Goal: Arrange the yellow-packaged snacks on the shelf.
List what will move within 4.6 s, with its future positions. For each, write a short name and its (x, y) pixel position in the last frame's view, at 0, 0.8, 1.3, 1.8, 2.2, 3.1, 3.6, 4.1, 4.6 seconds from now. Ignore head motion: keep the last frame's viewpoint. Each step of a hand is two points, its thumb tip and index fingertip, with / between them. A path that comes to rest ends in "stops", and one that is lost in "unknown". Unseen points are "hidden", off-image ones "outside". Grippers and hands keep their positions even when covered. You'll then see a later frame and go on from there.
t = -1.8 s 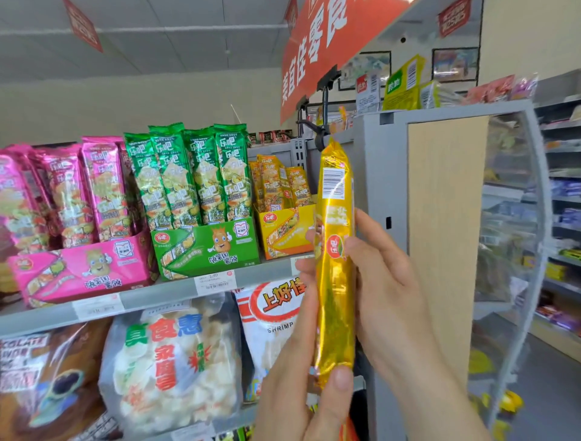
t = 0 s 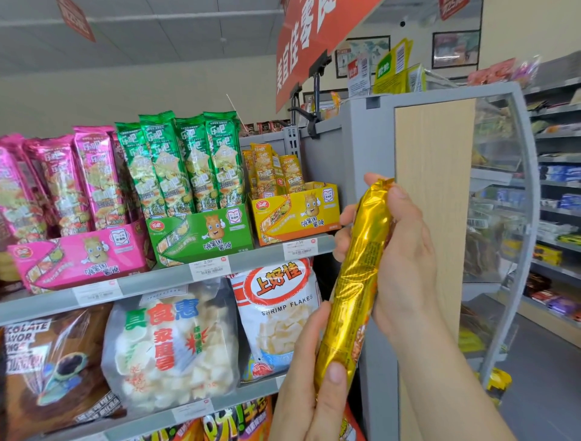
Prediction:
yellow snack pack: (354, 284) (297, 238) (287, 114) (264, 168) (261, 164) (261, 175) stops
yellow snack pack: hidden hidden hidden hidden (283, 156) (321, 182) (296, 243) (271, 265) (296, 253)
left hand: (357, 385)/(331, 309) (306, 248)/(277, 198) (289, 110)/(264, 60) (278, 170)/(271, 138) (277, 184)/(267, 153) (274, 195)/(294, 184) (282, 213)/(288, 209) (208, 166)/(245, 183) (229, 171)/(252, 169)
right hand: (386, 191)/(356, 178) (288, 272)/(287, 224) (301, 177)/(301, 149) (292, 168)/(294, 170) (290, 172)/(300, 171) (314, 168)/(312, 130) (309, 260)/(304, 221) (303, 340)/(289, 292) (333, 314)/(324, 271)

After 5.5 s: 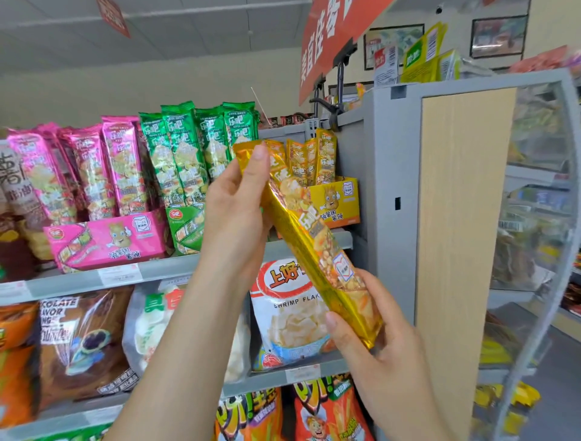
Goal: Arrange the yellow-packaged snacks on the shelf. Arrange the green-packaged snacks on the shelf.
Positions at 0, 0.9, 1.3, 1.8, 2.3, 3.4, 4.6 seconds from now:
yellow snack pack: (309, 241) (307, 221) (293, 139) (303, 118) (308, 162) stops
green display box of snacks: (189, 229) (189, 229) (189, 229) (189, 229) (189, 229) (189, 229) (208, 222)
left hand: (264, 148)/(278, 161) (276, 141)/(289, 139) (297, 110)/(265, 75) (308, 80)/(303, 31) (294, 155)/(299, 133) (300, 184)/(290, 166) (196, 237)/(202, 220)
right hand: (324, 320)/(343, 271) (338, 312)/(336, 294) (345, 277)/(351, 255) (292, 187)/(294, 160) (286, 213)/(300, 197) (313, 196)/(309, 174) (243, 209)/(245, 198)

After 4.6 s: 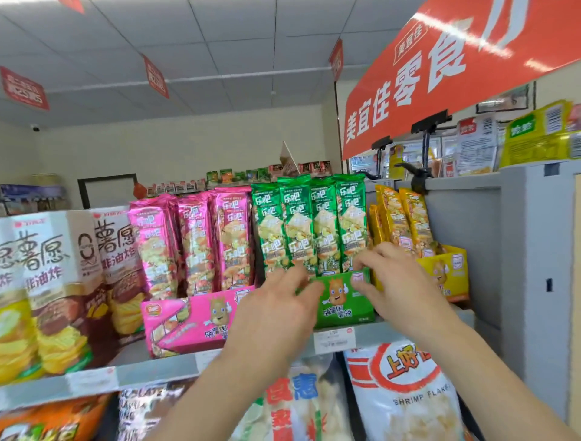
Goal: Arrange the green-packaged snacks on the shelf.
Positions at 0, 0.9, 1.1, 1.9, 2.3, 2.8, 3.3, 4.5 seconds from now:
green display box of snacks: (327, 302) (319, 299) (319, 302) (322, 306) (314, 304) (293, 296) (310, 303) (303, 307)
green snack pack: (353, 227) hidden hidden hidden hidden (333, 228) (346, 229) (388, 140)
green snack pack: (326, 229) (326, 229) (326, 229) (326, 229) (326, 229) (326, 229) (326, 229) (311, 246)
left hand: (304, 316)/(312, 296) (328, 301)/(294, 276) (301, 309)/(279, 286) (301, 308)/(282, 281) (304, 310)/(270, 297) (356, 312)/(332, 280) (329, 299)/(318, 285) (319, 233)/(325, 175)
right hand: (349, 282)/(350, 269) (352, 268)/(342, 254) (390, 271)/(390, 249) (341, 245)/(356, 226) (338, 241)/(336, 222) (316, 239)/(339, 210) (332, 241)/(339, 217) (392, 132)/(384, 111)

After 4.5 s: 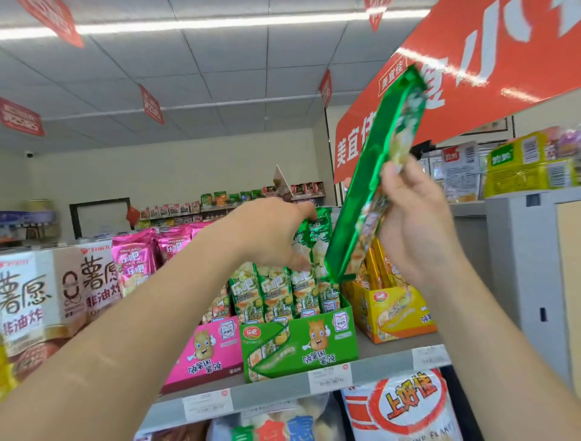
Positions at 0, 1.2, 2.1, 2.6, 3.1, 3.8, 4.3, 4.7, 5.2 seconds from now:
green snack pack: (374, 175) (405, 363) (394, 407) outside outside (504, 425) (519, 396) (488, 345) (470, 311)
green snack pack: (304, 277) (347, 258) stops
left hand: (311, 264)/(315, 206) (390, 423)/(409, 411) outside outside outside outside outside outside/(457, 398) (524, 438)/(448, 354)
right hand: (378, 168)/(369, 148) (407, 350)/(412, 298) (374, 386)/(380, 345) outside/(355, 394) outside/(394, 411) (499, 396)/(485, 321) (492, 270)/(495, 258) (504, 253)/(503, 215) (469, 251)/(467, 204)

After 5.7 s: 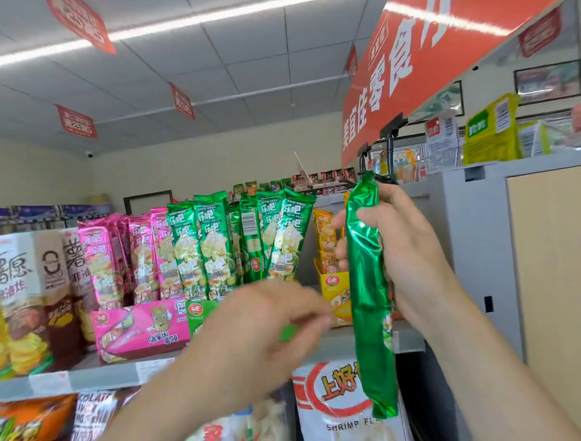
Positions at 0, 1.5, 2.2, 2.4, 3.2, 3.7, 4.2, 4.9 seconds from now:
green snack pack: (371, 296) (343, 193) (292, 226) (277, 242) (263, 252) stops
green snack pack: (289, 238) (269, 239) (251, 192) (248, 191) (221, 139) (268, 299) (301, 359) (297, 365)
left hand: (326, 317)/(326, 323) (276, 207)/(263, 181) (237, 151)/(227, 124) (238, 154)/(229, 127) (161, 114)/(126, 84) (206, 231)/(202, 215) (225, 328)/(216, 308) (238, 326)/(223, 286)
right hand: (353, 211)/(348, 200) (362, 120)/(381, 122) (292, 156)/(310, 156) (246, 175)/(269, 174) (312, 159)/(332, 128) (374, 350)/(344, 305) (385, 428)/(382, 338) outside/(365, 390)

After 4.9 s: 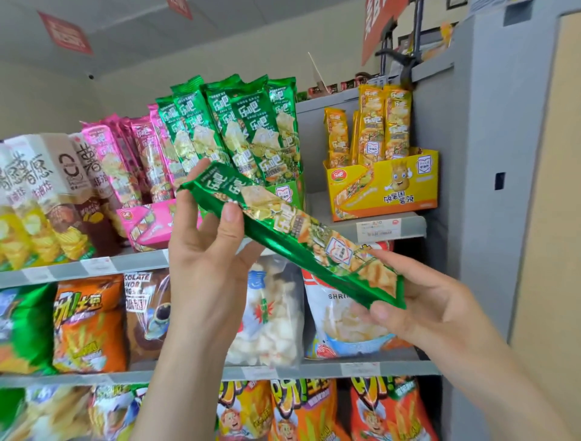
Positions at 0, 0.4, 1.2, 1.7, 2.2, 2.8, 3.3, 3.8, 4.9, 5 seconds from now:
green snack pack: (295, 235) (292, 233) (250, 281) (301, 264) (308, 233) (305, 226) (299, 226) (295, 215) outside outside
left hand: (237, 198)/(223, 169) (226, 192)/(213, 194) (174, 309)/(171, 309) (247, 336)/(269, 312) (254, 273)/(258, 256) (198, 245)/(237, 263) (197, 244)/(222, 253) (200, 235)/(211, 229) (285, 91)/(286, 37) (283, 91)/(270, 12)
right hand: (368, 319)/(358, 254) (369, 321)/(367, 255) (365, 243)/(364, 219) (358, 167)/(349, 149) (387, 149)/(403, 152) (392, 142)/(382, 179) (385, 180)/(382, 157) (376, 192)/(378, 191) (349, 20)/outside (324, 39)/(322, 9)

